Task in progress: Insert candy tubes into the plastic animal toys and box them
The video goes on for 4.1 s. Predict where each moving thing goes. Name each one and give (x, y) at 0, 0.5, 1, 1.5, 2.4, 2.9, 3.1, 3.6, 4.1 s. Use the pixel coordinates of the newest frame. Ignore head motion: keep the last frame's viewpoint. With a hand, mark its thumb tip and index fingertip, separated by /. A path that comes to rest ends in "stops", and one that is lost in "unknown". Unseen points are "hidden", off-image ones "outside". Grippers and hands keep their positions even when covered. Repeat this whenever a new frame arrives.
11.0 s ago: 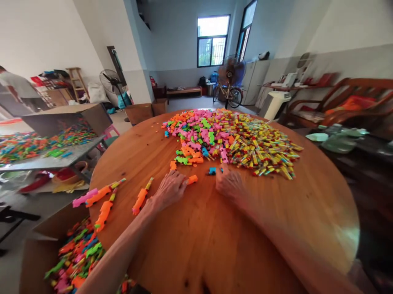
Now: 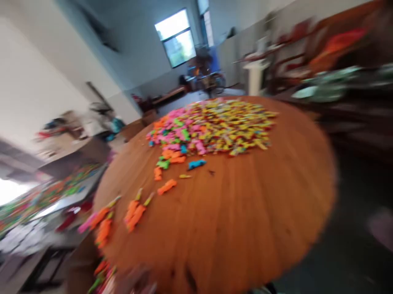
orange plastic animal toy: (166, 187) (166, 187) (169, 185) (168, 189) (170, 193) (168, 195) (169, 192) (168, 188) (170, 187)

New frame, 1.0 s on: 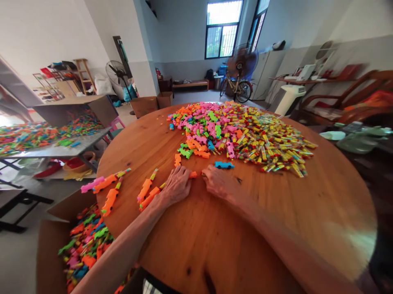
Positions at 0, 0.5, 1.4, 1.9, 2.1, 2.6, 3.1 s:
orange plastic animal toy: (193, 175) (193, 178) (195, 184) (194, 185) (196, 183) (196, 178) (198, 178)
left hand: (189, 179)/(191, 178) (192, 181)/(196, 179) (188, 185)/(192, 184) (194, 190)/(196, 178) (197, 186)/(198, 183) (200, 180)/(199, 177) (199, 180)/(199, 180)
right hand: (207, 179)/(203, 178) (214, 181)/(210, 179) (195, 141)/(185, 148) (210, 171)/(210, 173) (216, 181)/(211, 179) (211, 184)/(205, 181) (210, 184)/(205, 182)

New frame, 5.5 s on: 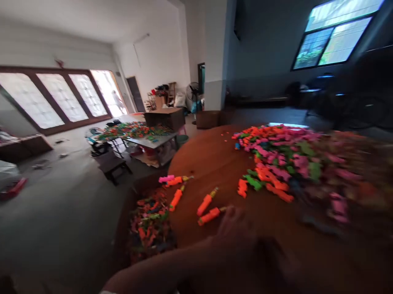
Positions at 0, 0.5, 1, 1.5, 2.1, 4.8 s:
orange plastic animal toy: (242, 188) (242, 188) (242, 186) (238, 206) (242, 210) (250, 225)
left hand: (255, 238)/(252, 234) (194, 193)/(194, 189) (188, 191)/(185, 184) (242, 205)/(234, 205) (246, 217)/(247, 213) (254, 231)/(256, 224)
right hand: (261, 252)/(253, 234) (269, 254)/(262, 241) (242, 194)/(246, 190) (304, 230)/(299, 223) (341, 225)/(328, 220) unknown

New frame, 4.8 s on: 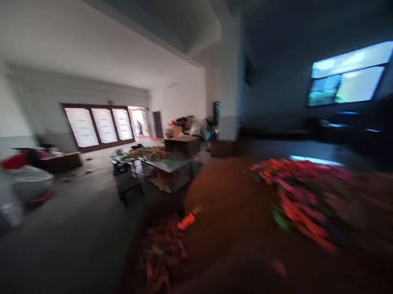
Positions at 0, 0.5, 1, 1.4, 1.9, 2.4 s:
orange plastic animal toy: (279, 267) (272, 257) (274, 256) (277, 262) (276, 261) (274, 258)
left hand: (284, 268)/(285, 261) (275, 263)/(270, 259) (276, 262)/(271, 261) (276, 263)/(271, 262) (275, 262)/(270, 264) (276, 260)/(269, 264)

